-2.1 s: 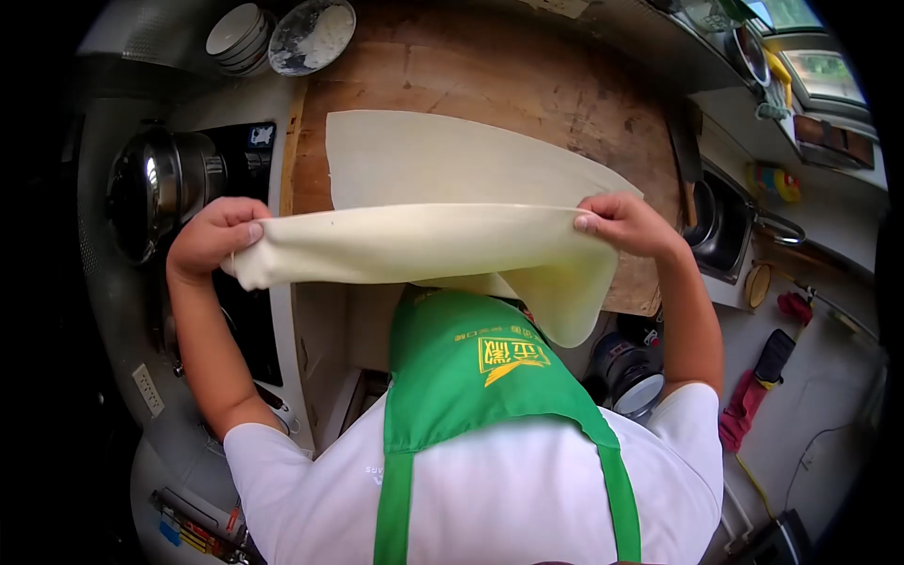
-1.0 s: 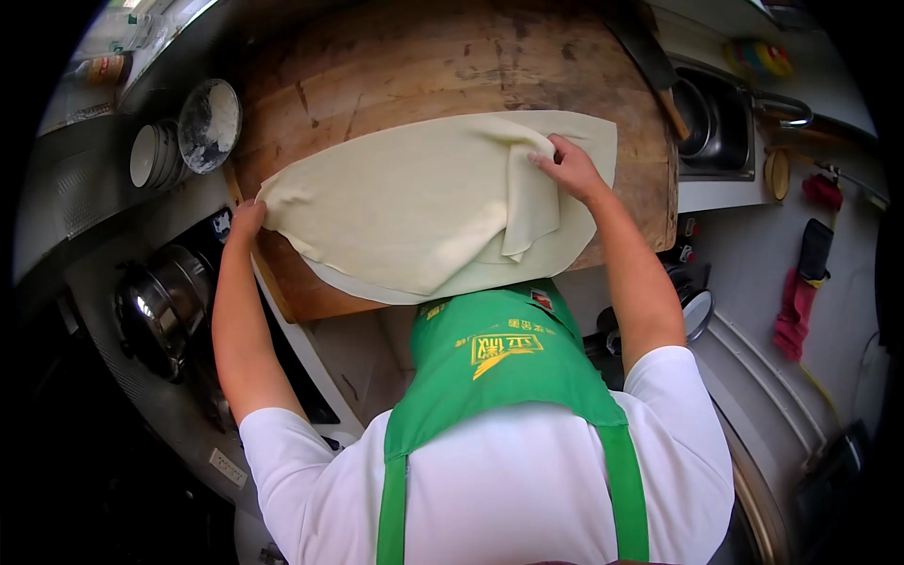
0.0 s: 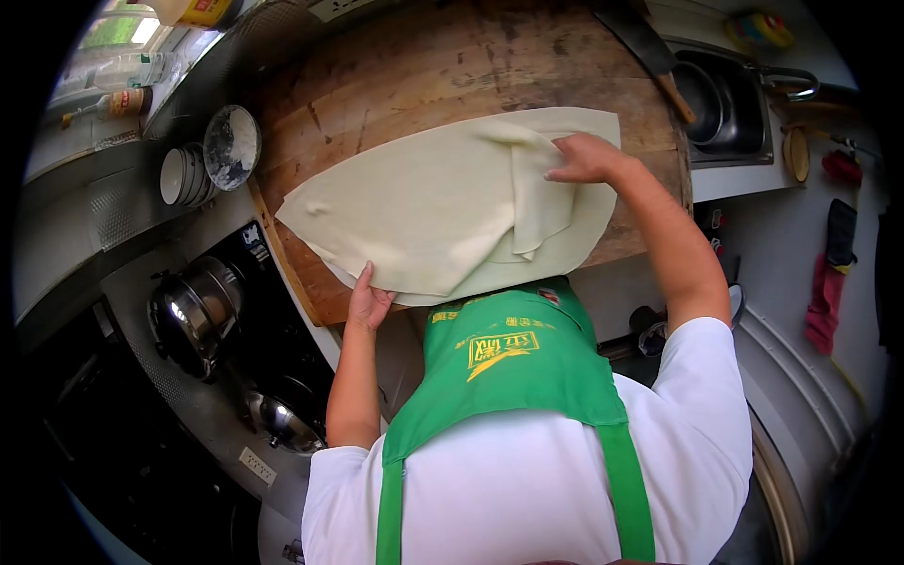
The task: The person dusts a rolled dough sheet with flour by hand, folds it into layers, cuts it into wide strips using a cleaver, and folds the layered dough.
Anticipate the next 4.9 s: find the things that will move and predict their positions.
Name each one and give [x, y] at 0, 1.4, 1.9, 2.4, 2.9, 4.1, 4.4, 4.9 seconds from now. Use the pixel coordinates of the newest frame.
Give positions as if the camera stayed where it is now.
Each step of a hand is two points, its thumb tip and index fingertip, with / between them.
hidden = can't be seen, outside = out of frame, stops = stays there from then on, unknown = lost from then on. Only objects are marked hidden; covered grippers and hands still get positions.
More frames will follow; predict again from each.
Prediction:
pale half-round dough sheet: [427, 203] [452, 189] [454, 192] [458, 194] [457, 199] [460, 211] stops
left hand: [368, 262]/[382, 255] [431, 281]/[441, 277] [430, 291]/[435, 290] [370, 262]/[388, 262] [330, 261]/[339, 260] [271, 225]/[264, 223] [397, 186]/[371, 163] [317, 207]/[290, 194]
right hand: [552, 169]/[560, 157] [552, 225]/[553, 217] [569, 234]/[567, 229] [589, 198]/[588, 193] [589, 178]/[588, 173] [610, 127]/[631, 114] [470, 183]/[479, 138] [555, 143]/[575, 105]

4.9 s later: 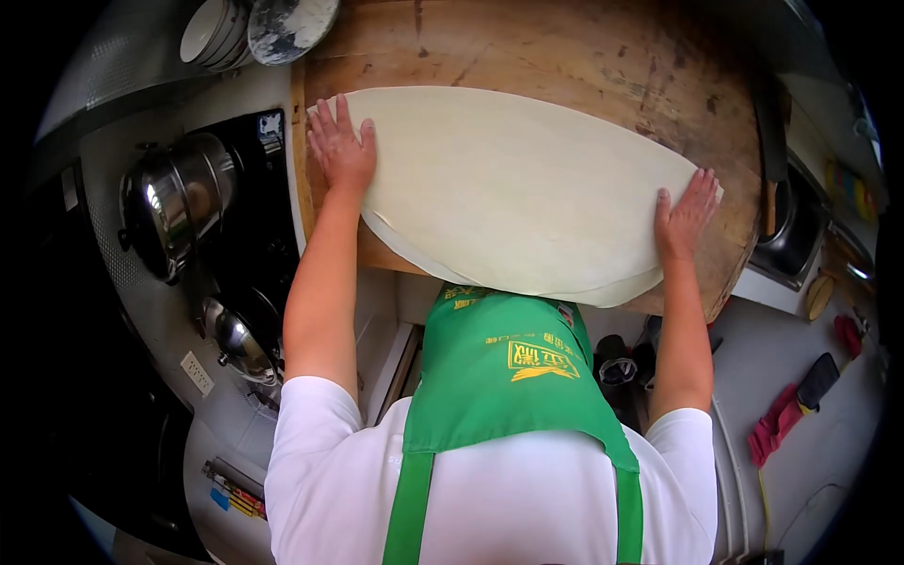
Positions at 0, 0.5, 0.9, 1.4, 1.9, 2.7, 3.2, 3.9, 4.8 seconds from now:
left hand: [370, 123]/[344, 96] [419, 111]/[399, 79] [486, 130]/[487, 88] [357, 126]/[332, 97] [338, 135]/[323, 107] [504, 132]/[477, 84] [681, 214]/[694, 172] [560, 159]/[541, 107] [508, 134]/[484, 82]
right hand: [663, 188]/[701, 168] [657, 155]/[669, 150] [519, 116]/[518, 101] [414, 33]/[406, 27] [301, 22]/[300, 23] [500, 98]/[493, 92] [710, 184]/[711, 177] [636, 166]/[635, 156] [596, 135]/[615, 103]

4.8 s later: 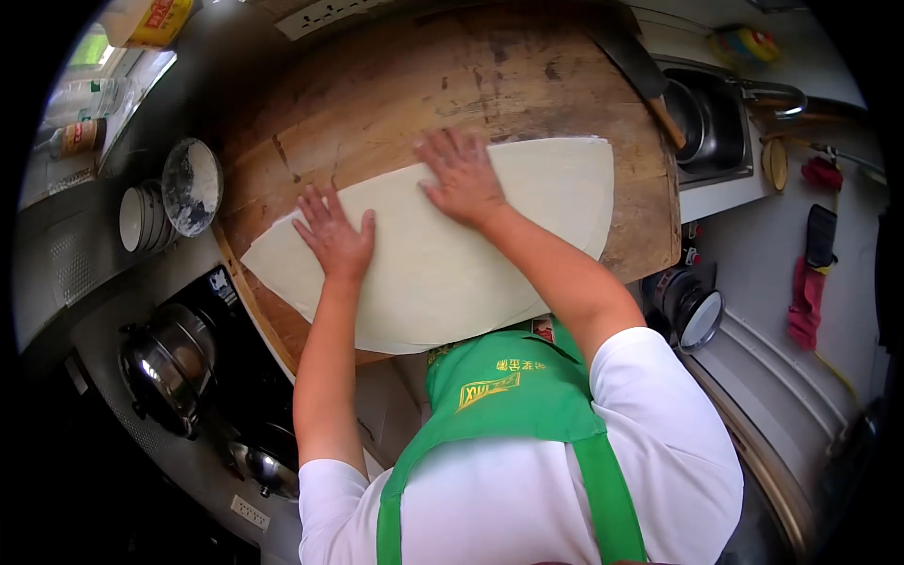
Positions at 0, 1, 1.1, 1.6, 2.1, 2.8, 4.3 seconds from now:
left hand: [385, 214]/[344, 184] [257, 292]/[265, 293] [252, 285]/[267, 284] [251, 261]/[240, 256] [243, 267]/[246, 264] [252, 252]/[261, 254] [259, 270]/[268, 288]
right hand: [452, 172]/[451, 135] [583, 158]/[594, 155] [581, 156]/[593, 151] [593, 157]/[589, 151] [575, 162]/[571, 155] [605, 165]/[595, 153] [593, 170]/[593, 177]

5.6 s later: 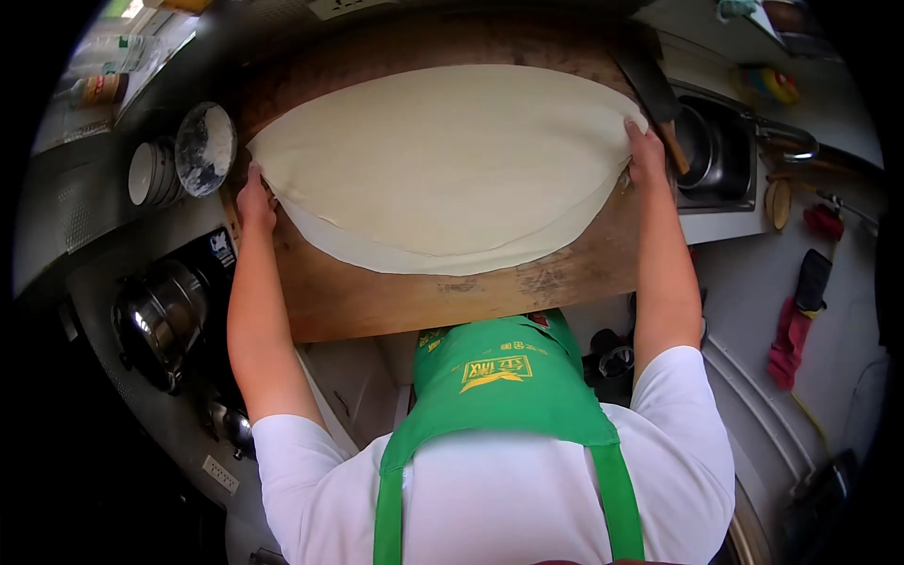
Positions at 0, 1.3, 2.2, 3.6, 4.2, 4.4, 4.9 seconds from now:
pale half-round dough sheet: [446, 162] [424, 197] [441, 194] [449, 207] stops
pale half-round dough sheet: [438, 264] [419, 305] [471, 305] hidden hidden hidden hidden
cleaver with wooden handle: [655, 96] [655, 96] [655, 96] [649, 91] [299, 246] [284, 247] [282, 243]
left hand: [250, 165]/[266, 168] [303, 254]/[314, 247] [394, 296]/[391, 289] [385, 262]/[348, 243] [334, 262]/[329, 239] [332, 265]/[327, 243] [327, 266]/[326, 244]
right hand: [619, 121]/[615, 120] [570, 215]/[575, 208] [579, 228]/[579, 219] [663, 144]/[664, 111] [358, 233]/[337, 232] [338, 235]/[319, 236] [332, 236]/[314, 233]

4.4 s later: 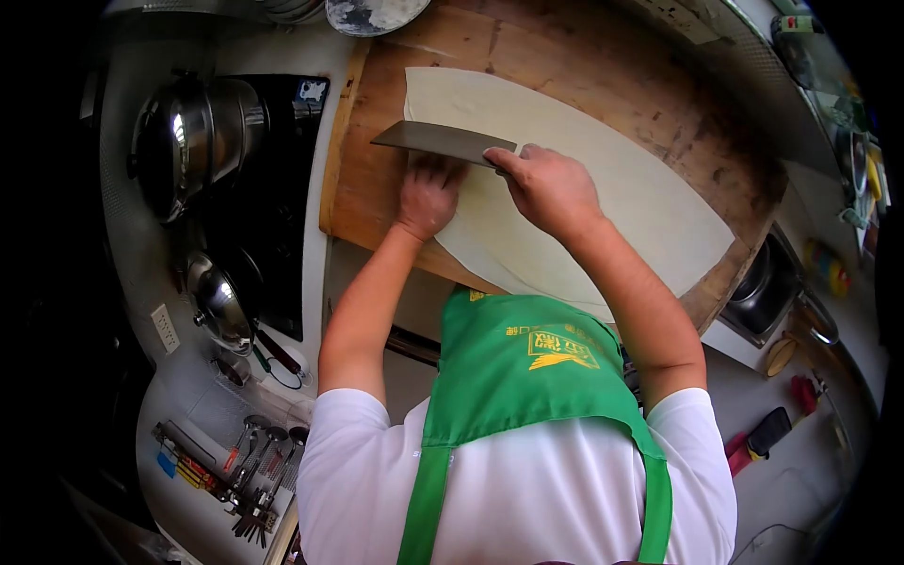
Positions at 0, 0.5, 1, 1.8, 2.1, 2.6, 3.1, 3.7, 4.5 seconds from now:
cleaver with wooden handle: [452, 143] [446, 138] [449, 137] [579, 181] [631, 211] [697, 264] [729, 303] [737, 337] [479, 216]
left hand: [454, 185]/[467, 163] [451, 183]/[467, 164] [462, 198]/[468, 163] [459, 200]/[467, 164] [457, 199]/[468, 162] [456, 198]/[465, 161] [448, 197]/[458, 161] [586, 277]/[604, 242] [437, 241]/[448, 219]
right hand: [519, 172]/[497, 158] [506, 167]/[487, 151] [509, 168]/[498, 157] [640, 225]/[628, 208] [682, 257]/[672, 240] [731, 308]/[726, 289] [747, 340]/[750, 325] [741, 376]/[749, 361] [536, 258]/[533, 238]

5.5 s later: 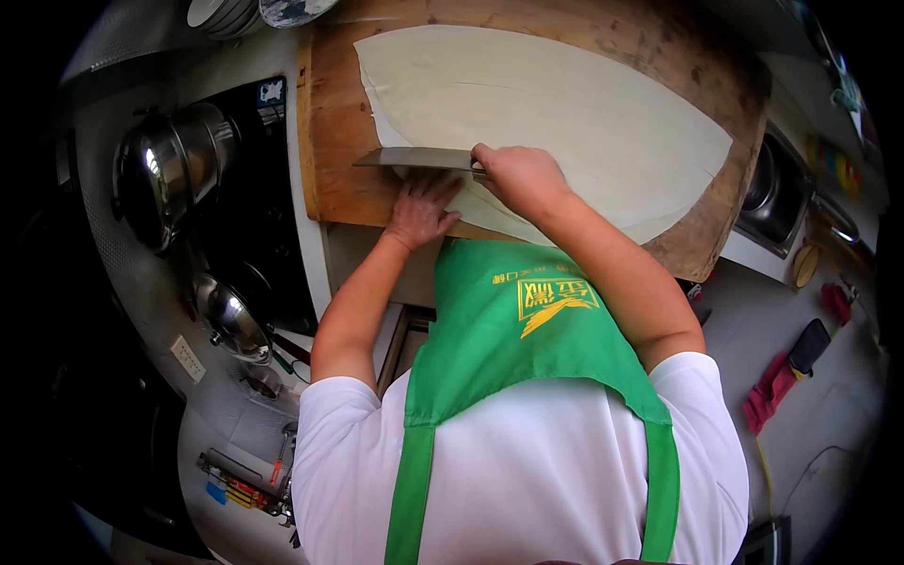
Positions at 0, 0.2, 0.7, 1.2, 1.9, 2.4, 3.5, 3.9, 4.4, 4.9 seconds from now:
pale half-round dough sheet: [534, 127] [534, 127] [534, 127] [534, 127] [534, 127] [534, 127] [543, 126] [544, 129] [553, 137] [525, 185]
cleaver with wooden handle: [428, 158] [451, 159] [525, 170] [643, 210] [730, 255] [790, 229] [757, 145] stops
left hand: [455, 213]/[458, 181] [456, 213]/[460, 179] [454, 212]/[458, 179] [453, 210]/[460, 176] [450, 210]/[456, 175] [432, 190]/[402, 166] [379, 102]/[366, 119] [399, 94]/[382, 107] [328, 120]/[346, 104] [372, 155]/[381, 153]
right hand: [487, 176]/[488, 162] [509, 175]/[513, 164] [577, 194]/[583, 186] [679, 236]/[678, 225] [748, 285]/[750, 269] [779, 270]/[786, 257] [694, 179]/[688, 180] [686, 176]/[685, 174] [734, 230]/[732, 215] [670, 227]/[666, 220]

